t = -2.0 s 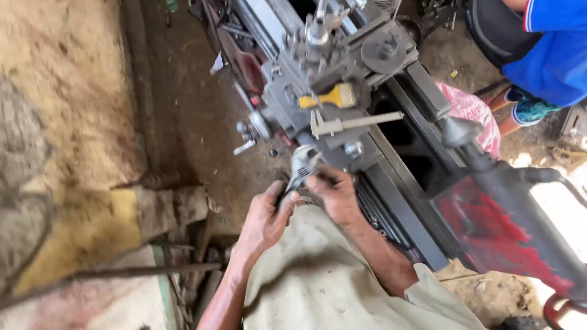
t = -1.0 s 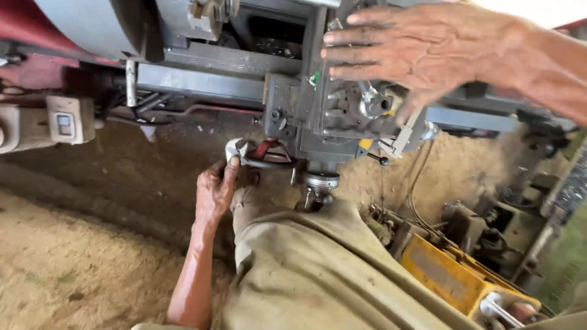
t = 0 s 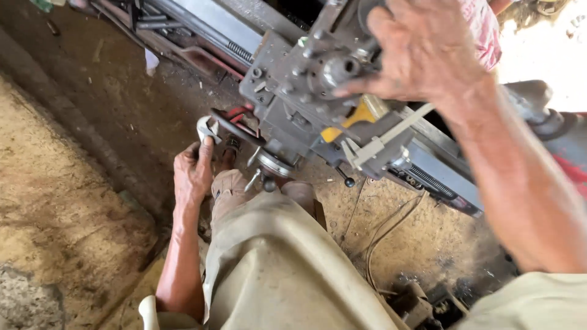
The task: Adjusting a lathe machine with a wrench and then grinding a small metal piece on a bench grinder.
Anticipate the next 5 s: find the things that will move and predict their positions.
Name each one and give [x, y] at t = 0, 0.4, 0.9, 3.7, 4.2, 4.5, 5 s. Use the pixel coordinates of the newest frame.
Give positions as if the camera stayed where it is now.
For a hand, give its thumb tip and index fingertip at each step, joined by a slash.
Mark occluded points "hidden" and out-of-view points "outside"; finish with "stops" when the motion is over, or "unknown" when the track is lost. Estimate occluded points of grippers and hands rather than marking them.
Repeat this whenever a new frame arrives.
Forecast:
adjustable wrench: [206, 133] [232, 41] outside [307, 30] [316, 7] [320, 4] [322, 0]
left hand: [208, 138]/[199, 166] [240, 46]/[227, 81] outside [300, 29]/[295, 27] [304, 39]/[307, 52] [319, 37]/[323, 59] [297, 34]/[320, 26]
right hand: [338, 100]/[392, 45] [323, 78]/[393, 50] [322, 91]/[389, 71] unknown

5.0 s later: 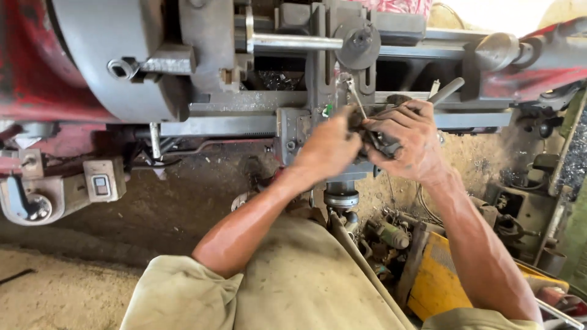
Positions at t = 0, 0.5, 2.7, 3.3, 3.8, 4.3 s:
adjustable wrench: [357, 101] [363, 100] [430, 257] [351, 234] [363, 221] [363, 247]
left hand: [358, 135]/[358, 112] [340, 67]/[339, 69] [334, 69]/[328, 70] [341, 57]/[332, 60] [336, 63]/[334, 67] [336, 63]/[336, 69]
right hand: [363, 145]/[367, 132] [372, 133]/[375, 127] [487, 223]/[485, 223] [353, 217]/[340, 217] [357, 228]/[355, 224] [325, 221]/[324, 232]

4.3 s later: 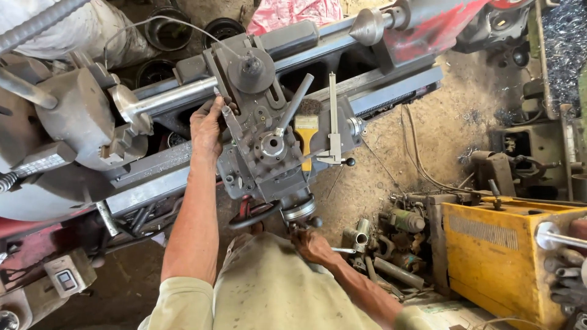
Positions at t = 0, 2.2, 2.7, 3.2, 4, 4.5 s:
adjustable wrench: [339, 250] hidden hidden [318, 277] hidden hidden
left hand: [221, 98]/[227, 101] outside outside [143, 300]/[141, 314] [243, 187]/[234, 180] [212, 145]/[183, 136]

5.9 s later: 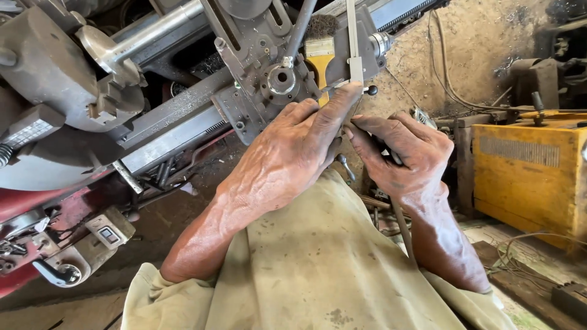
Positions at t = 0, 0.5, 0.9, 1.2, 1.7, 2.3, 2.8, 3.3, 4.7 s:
adjustable wrench: [417, 121] [427, 125] [388, 157] [379, 158] [375, 155] [409, 153] [233, 157] [231, 94] hidden
small metal tool bit: [348, 129] [348, 136] [337, 137] [331, 140] [326, 140] hidden hidden hidden hidden
left hand: [329, 146]/[350, 87] [327, 147]/[359, 91] [322, 146]/[347, 97] [321, 150]/[343, 103] [316, 152]/[337, 102] [292, 145]/[298, 121] [238, 139]/[243, 151] [248, 109]/[240, 111] outside
right hand: [352, 125]/[356, 124] [361, 131]/[362, 131] [348, 132]/[349, 132] [343, 138]/[341, 138] [336, 139]/[338, 136] [363, 141]/[358, 143] [215, 230]/[223, 212] [278, 191]/[281, 178] outside

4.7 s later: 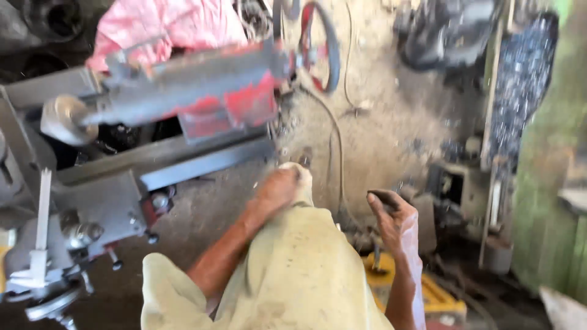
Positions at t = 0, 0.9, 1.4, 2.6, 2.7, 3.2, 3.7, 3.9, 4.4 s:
left hand: [296, 181]/[293, 176] outside outside outside outside outside outside outside outside
right hand: [368, 195]/[370, 193] outside outside outside outside outside outside outside outside

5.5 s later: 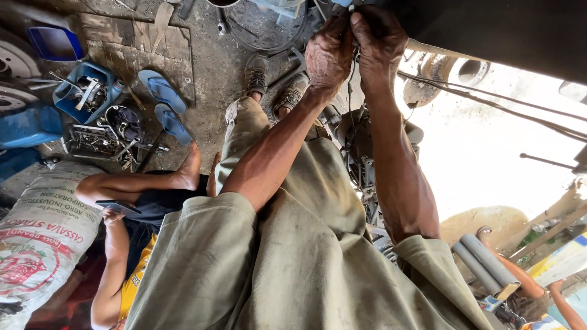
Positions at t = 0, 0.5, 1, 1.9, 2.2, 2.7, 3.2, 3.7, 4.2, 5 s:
small metal tool bit: [351, 8] [348, 9] [348, 7] [348, 6] [348, 5] [346, 7] [333, 18] [334, 4] stops
left hand: [353, 20]/[357, 16] [350, 20]/[355, 23] [351, 20]/[354, 18] [351, 19]/[354, 14] [351, 19]/[353, 13] [349, 22]/[353, 25] [334, 28]/[330, 14] [329, 17]/[328, 2] [328, 13]/[332, 6] [329, 15]/[331, 8]
right hand: [351, 15]/[358, 8] [348, 14]/[356, 8] [349, 12]/[356, 6] [349, 10]/[355, 4] [349, 10]/[355, 4] [346, 15]/[355, 10] [335, 27]/[336, 21] [336, 16]/[339, 6] [332, 13]/[341, 3] [332, 13]/[340, 6]

